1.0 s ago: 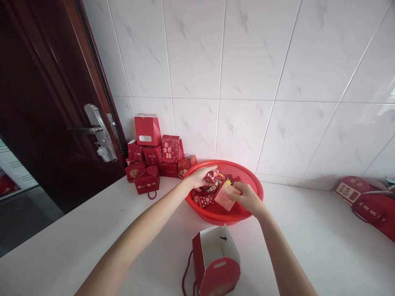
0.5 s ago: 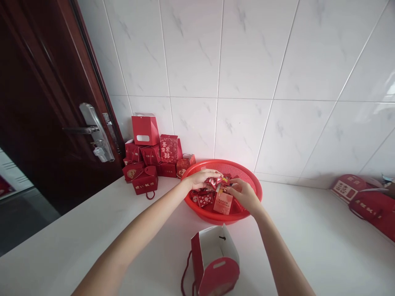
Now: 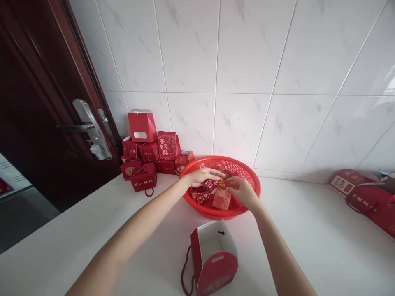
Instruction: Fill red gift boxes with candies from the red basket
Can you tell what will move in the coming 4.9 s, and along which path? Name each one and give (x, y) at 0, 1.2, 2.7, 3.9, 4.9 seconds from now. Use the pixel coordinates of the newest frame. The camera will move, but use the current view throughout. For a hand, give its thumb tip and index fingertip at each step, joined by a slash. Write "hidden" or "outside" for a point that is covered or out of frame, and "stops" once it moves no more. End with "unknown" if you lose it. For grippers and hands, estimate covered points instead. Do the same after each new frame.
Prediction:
pale orange snack packet: (222, 199) (226, 200) (235, 190) (240, 182) (245, 174)
left hand: (221, 181)/(225, 178) (221, 179)/(223, 180) (207, 177)/(212, 176) (206, 192)/(208, 191) (221, 181)/(221, 176)
right hand: (226, 188)/(224, 183) (233, 194)/(224, 189) (236, 186)/(230, 181) (243, 181)/(241, 175) (240, 177)/(237, 171)

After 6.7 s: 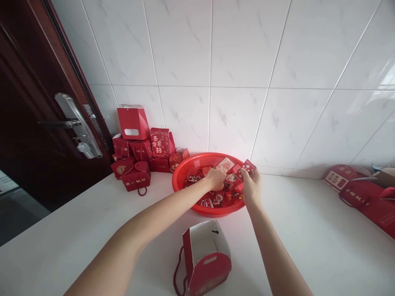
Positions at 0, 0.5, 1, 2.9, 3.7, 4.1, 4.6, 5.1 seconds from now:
pale orange snack packet: (225, 165) (210, 170) stops
left hand: (220, 186)/(225, 181) (222, 189)/(224, 183) (231, 191)/(229, 190) (227, 179)/(229, 173) (232, 170)/(233, 164) (223, 179)/(228, 181) (227, 191)/(227, 189) (222, 181)/(228, 178)

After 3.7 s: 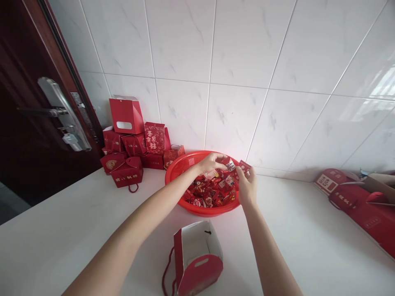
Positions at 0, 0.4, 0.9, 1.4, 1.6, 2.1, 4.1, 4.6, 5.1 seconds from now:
red candy packet with white label: hidden hidden hidden (221, 173) (219, 166) (223, 159) (226, 167) stops
left hand: (228, 169)/(229, 164) (218, 178)/(223, 181) (221, 190)/(221, 188) (217, 181)/(223, 178) (217, 172)/(223, 164) (221, 165)/(225, 154) (200, 187)/(206, 184) unknown

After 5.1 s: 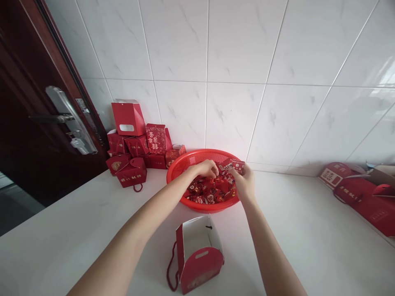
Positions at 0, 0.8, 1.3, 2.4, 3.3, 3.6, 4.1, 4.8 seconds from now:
bunch of red patterned candy packets: (235, 168) (237, 166) (233, 174) (229, 184) (228, 180) (227, 180) stops
small orange-red wrapped candy: (212, 175) (210, 168) (197, 193) (210, 183) (212, 179) (212, 181) (207, 185) (210, 184)
left hand: (212, 179)/(216, 180) (215, 161)/(215, 162) (208, 178)/(211, 179) (213, 186)/(214, 172) (210, 176)/(210, 174) (212, 177)/(214, 175) (214, 185)/(212, 181) (212, 178)/(212, 180)
right hand: (229, 167)/(231, 167) (232, 164)/(234, 163) (229, 174)/(230, 169) (218, 184)/(223, 184) (215, 180)/(221, 179) stops

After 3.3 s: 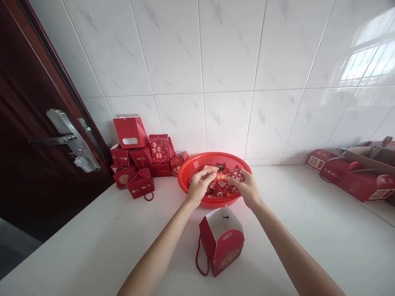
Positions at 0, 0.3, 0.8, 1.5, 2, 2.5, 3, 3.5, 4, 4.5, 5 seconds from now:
small orange-red wrapped candy: (221, 176) (221, 178) (217, 182) (219, 181) (219, 182) (218, 182) (218, 182) (220, 180) (221, 179) (219, 225) hidden
left hand: (219, 174)/(218, 173) (221, 175)/(221, 173) (223, 181)/(220, 179) (221, 175)/(220, 178) (222, 178)/(219, 178) (220, 179)/(219, 176) (221, 180)/(219, 176) (222, 184)/(219, 175) (221, 178)/(218, 176) (218, 219)/(225, 212) (222, 184)/(222, 183)

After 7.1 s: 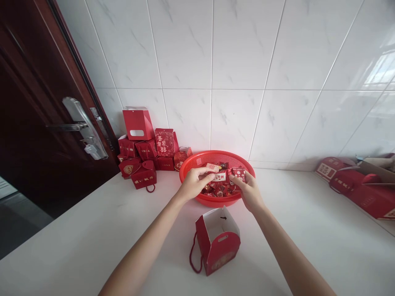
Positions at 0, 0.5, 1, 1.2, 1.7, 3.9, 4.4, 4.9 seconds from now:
open red gift box with rope handle: (218, 239) (218, 239) (218, 239) (218, 239) (218, 239) (218, 239) (213, 229) (214, 231)
bunch of red patterned candy packets: (237, 174) (236, 174) (235, 174) (235, 174) (235, 176) (237, 175) (221, 195) (221, 200)
red candy packet with white label: (220, 177) (218, 175) (218, 195) (219, 222) outside hidden hidden hidden
left hand: (216, 175)/(219, 174) (217, 172)/(219, 172) (218, 186)/(219, 188) (222, 214)/(224, 210) (225, 219)/(229, 218) (210, 216)/(205, 227) (204, 214)/(208, 212) (200, 214)/(199, 217)
right hand: (230, 173)/(230, 172) (230, 174)/(229, 172) (230, 177)/(231, 172) (229, 177)/(231, 172) (228, 177)/(230, 174) (230, 176)/(231, 172) (217, 200)/(223, 201) (221, 202)/(231, 203)

